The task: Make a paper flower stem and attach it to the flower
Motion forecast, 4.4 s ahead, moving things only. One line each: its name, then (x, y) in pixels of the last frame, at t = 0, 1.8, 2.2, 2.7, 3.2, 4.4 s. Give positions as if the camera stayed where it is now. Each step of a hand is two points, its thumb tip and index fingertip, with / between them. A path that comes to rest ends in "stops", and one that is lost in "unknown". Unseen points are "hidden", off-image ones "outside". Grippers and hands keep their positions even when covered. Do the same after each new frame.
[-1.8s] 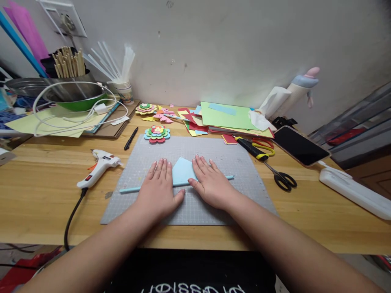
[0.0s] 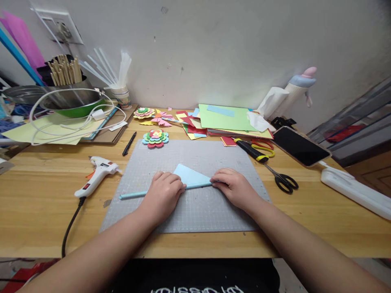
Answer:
light blue rolled paper tube: (181, 188) (177, 208) stops
white hot glue gun: (99, 172) (99, 172) (97, 162) (162, 183) (168, 189) (149, 195)
left hand: (182, 184)/(179, 190) (104, 177)/(84, 170) (104, 176)/(106, 179) (159, 193)/(156, 202) (170, 193)/(158, 212) (155, 199)/(137, 217)
right hand: (211, 181)/(207, 183) (185, 229)/(179, 202) stops

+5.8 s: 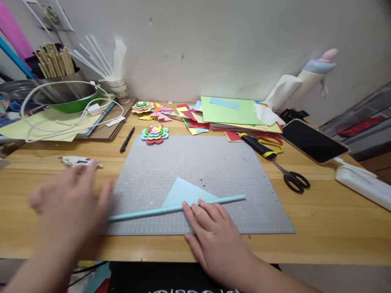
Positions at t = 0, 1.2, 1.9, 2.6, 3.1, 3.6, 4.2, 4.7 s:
light blue rolled paper tube: (178, 209) (176, 198) (176, 192) (176, 186) (178, 187) (174, 189) stops
right hand: (184, 231)/(180, 203) (185, 205)/(191, 175) (186, 185)/(188, 166) (185, 176)/(186, 159) (185, 184)/(181, 179) (182, 186)/(178, 188) (177, 180)/(178, 180) (176, 178)/(178, 179)

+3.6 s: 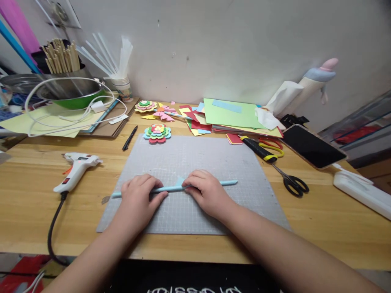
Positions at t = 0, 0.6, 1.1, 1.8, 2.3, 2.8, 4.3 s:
white hot glue gun: (78, 166) (78, 166) (78, 166) (78, 166) hidden hidden (160, 181)
left hand: (164, 189)/(160, 188) (162, 190)/(159, 192) (170, 189)/(172, 189) (170, 189)/(171, 188) unknown
right hand: (185, 187)/(180, 188) (179, 180)/(180, 180) (178, 178)/(180, 180) (186, 188)/(182, 192) (185, 188)/(183, 193) (189, 189)/(183, 194) (190, 191)/(189, 199)

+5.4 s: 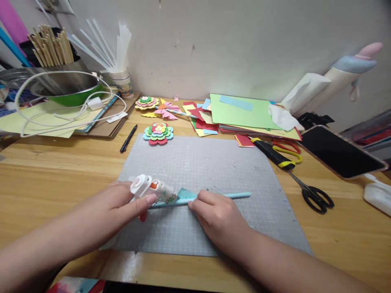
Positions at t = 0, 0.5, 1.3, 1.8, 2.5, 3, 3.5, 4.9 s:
light blue rolled paper tube: (183, 201) (182, 201) (181, 201) (181, 201) (181, 220) (179, 215) (181, 214) (182, 209)
white hot glue gun: (150, 190) (148, 189) (135, 180) (100, 172) stops
left hand: (152, 192)/(141, 219) (152, 189)/(140, 217) (142, 184)/(137, 200) (126, 183)/(113, 168) (164, 221)/(169, 220) (162, 220)/(169, 208) (174, 214)/(176, 221) (173, 207)/(174, 215)
right hand: (192, 204)/(191, 212) (193, 203)/(191, 211) (193, 202)/(190, 210) (195, 200)/(189, 208) (204, 216)/(198, 221) (202, 215)/(196, 211) (201, 212)/(194, 212) (195, 204)/(197, 213)

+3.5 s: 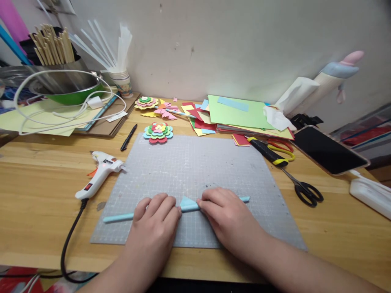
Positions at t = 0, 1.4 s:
right hand: (201, 206)/(194, 207) (195, 199)/(197, 207)

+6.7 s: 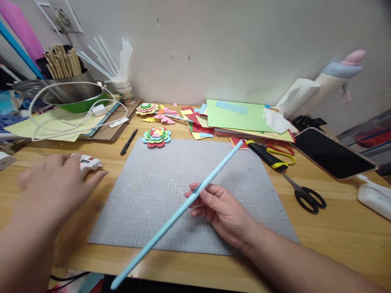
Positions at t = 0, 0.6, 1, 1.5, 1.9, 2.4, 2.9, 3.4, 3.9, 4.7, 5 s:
light blue rolled paper tube: (189, 202) (200, 186) (199, 188) (202, 191) (204, 193) (208, 191) (206, 189) (209, 189) (208, 192) (207, 190) (207, 193)
right hand: (197, 188)/(188, 185) (205, 178)/(200, 176) (201, 181)/(195, 179) (206, 183)/(200, 184) (209, 188)/(203, 187) (207, 189)/(202, 185) (209, 186)/(205, 179) (209, 188)/(207, 181) (211, 187)/(206, 184) (206, 187)/(201, 186) (207, 190)/(203, 187)

